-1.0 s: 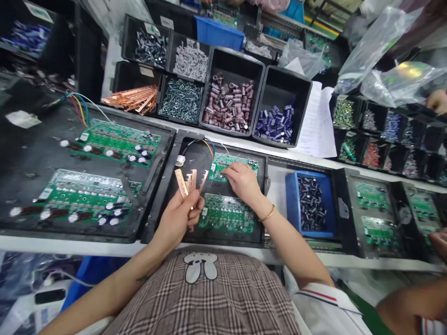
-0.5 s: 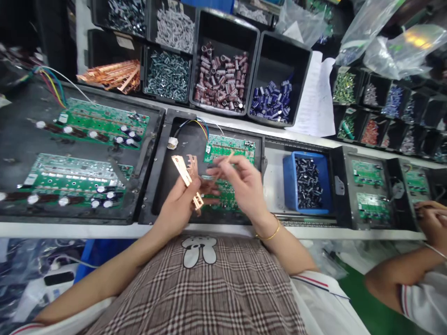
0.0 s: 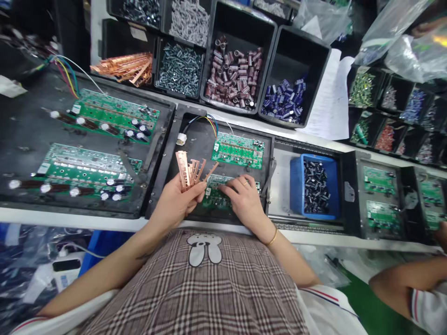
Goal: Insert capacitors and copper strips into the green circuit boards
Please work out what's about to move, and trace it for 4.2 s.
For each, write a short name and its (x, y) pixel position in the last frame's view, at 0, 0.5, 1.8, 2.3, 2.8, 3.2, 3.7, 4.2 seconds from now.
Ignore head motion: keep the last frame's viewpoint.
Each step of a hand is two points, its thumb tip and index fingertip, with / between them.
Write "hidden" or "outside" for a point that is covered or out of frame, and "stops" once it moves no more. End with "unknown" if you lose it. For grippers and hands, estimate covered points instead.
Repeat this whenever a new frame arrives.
bunch of copper strips: (190, 172) (208, 173) hidden hidden hidden hidden hidden hidden
left hand: (210, 183)/(201, 179) (216, 176)/(219, 165) unknown
right hand: (228, 190)/(218, 188) (237, 187)/(234, 188) (225, 203)/(220, 199) (249, 175)/(243, 164) (269, 149)/(266, 146) (265, 147)/(264, 148) stops

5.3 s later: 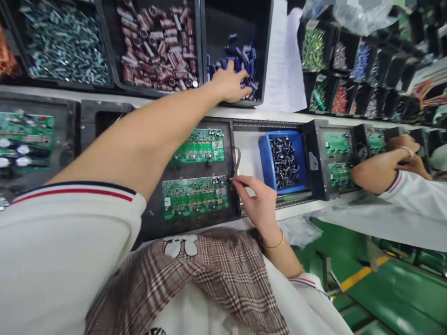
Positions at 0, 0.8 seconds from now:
handful of blue capacitors: (237, 71) (230, 51)
left hand: (255, 92)/(248, 78) (236, 102)/(238, 119)

